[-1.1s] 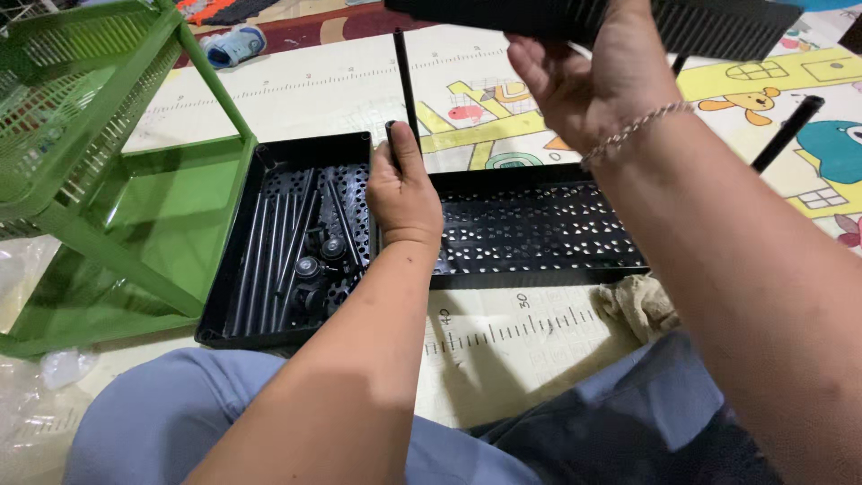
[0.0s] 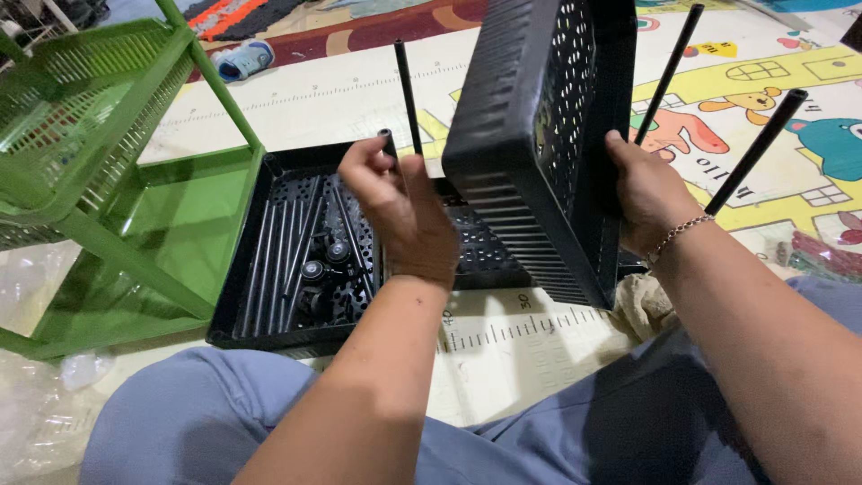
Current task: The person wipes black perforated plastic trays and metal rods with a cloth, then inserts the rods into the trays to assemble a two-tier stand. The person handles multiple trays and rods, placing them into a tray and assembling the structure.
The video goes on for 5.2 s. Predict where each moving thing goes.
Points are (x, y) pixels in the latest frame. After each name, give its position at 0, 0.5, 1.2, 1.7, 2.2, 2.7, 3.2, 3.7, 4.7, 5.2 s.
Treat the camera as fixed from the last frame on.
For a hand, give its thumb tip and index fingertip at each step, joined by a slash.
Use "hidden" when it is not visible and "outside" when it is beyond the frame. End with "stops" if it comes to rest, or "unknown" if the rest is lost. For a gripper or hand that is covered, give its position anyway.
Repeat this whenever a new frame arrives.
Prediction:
black perforated tray: (545, 141) (548, 110) (529, 133) (528, 106) stops
black perforated tray: (488, 242) (488, 242) (488, 242) (504, 212) (554, 213) (563, 218) (577, 221) (569, 237) (532, 235) (515, 254)
black metal rod: (397, 182) (404, 200) (404, 200) (404, 200) (456, 233) (475, 241) (452, 222) (506, 200) (407, 174) (394, 148)
black metal rod: (408, 101) (408, 101) (408, 101) (408, 101) (408, 101) (408, 101) (408, 101) (408, 101) (381, 157) (362, 144)
left hand: (414, 163)/(387, 143) (542, 164)/(502, 136) (494, 268)/(472, 283) (426, 261)/(414, 260) (457, 284)/(454, 280) (469, 290)/(469, 303) (481, 298)/(473, 294) (503, 333)/(473, 318) (444, 307)/(404, 250) (442, 300)/(408, 246)
right hand: (610, 130)/(576, 146) (612, 127)/(569, 156) (574, 171)/(574, 190) (526, 153)/(533, 151) (428, 237)/(440, 273) (448, 242)/(462, 282) (418, 240)/(447, 273) (471, 213)/(492, 224) (374, 189)/(388, 206) (344, 119)/(363, 142)

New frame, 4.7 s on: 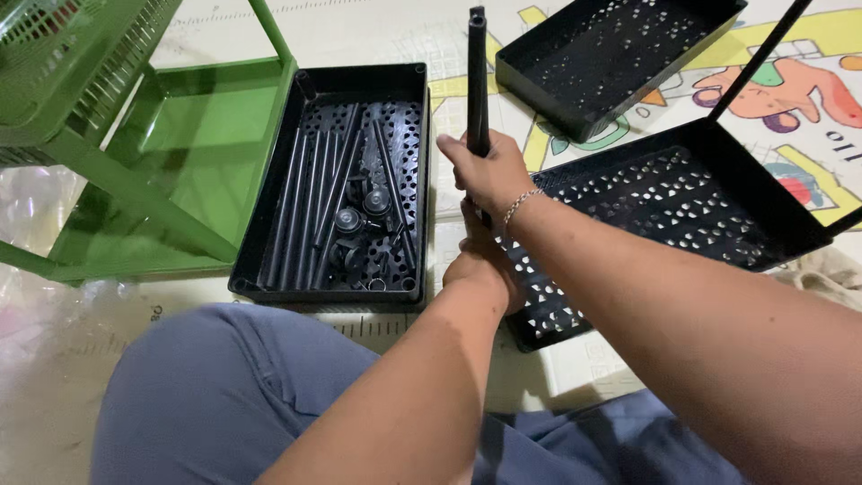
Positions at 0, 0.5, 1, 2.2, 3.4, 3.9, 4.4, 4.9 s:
black perforated tray: (653, 229) (618, 248) (654, 224) (625, 203) (628, 191) (577, 173) (587, 188) (582, 181)
black metal rod: (478, 121) (472, 86) (596, 194) (680, 204) outside (526, 225) (512, 218) (519, 203)
black metal rod: (475, 101) (456, 78) (618, 191) (796, 228) outside (602, 271) (570, 239) (574, 224)
black metal rod: (846, 222) (846, 222) (846, 222) (846, 222) (846, 222) (525, 190) (533, 204) (534, 196)
left hand: (506, 293)/(465, 217) (506, 284)/(470, 213) (542, 257)/(525, 238) (604, 245)/(517, 267) (620, 307)/(609, 289) (524, 277)/(516, 259) (542, 299)/(529, 295) (531, 302)/(530, 298)
right hand: (442, 139)/(456, 162) (422, 37)/(443, 75) (574, 177)/(576, 182) (705, 246)/(704, 240) outside (508, 281)/(535, 275) (514, 245)/(519, 263) (520, 232)/(524, 261)

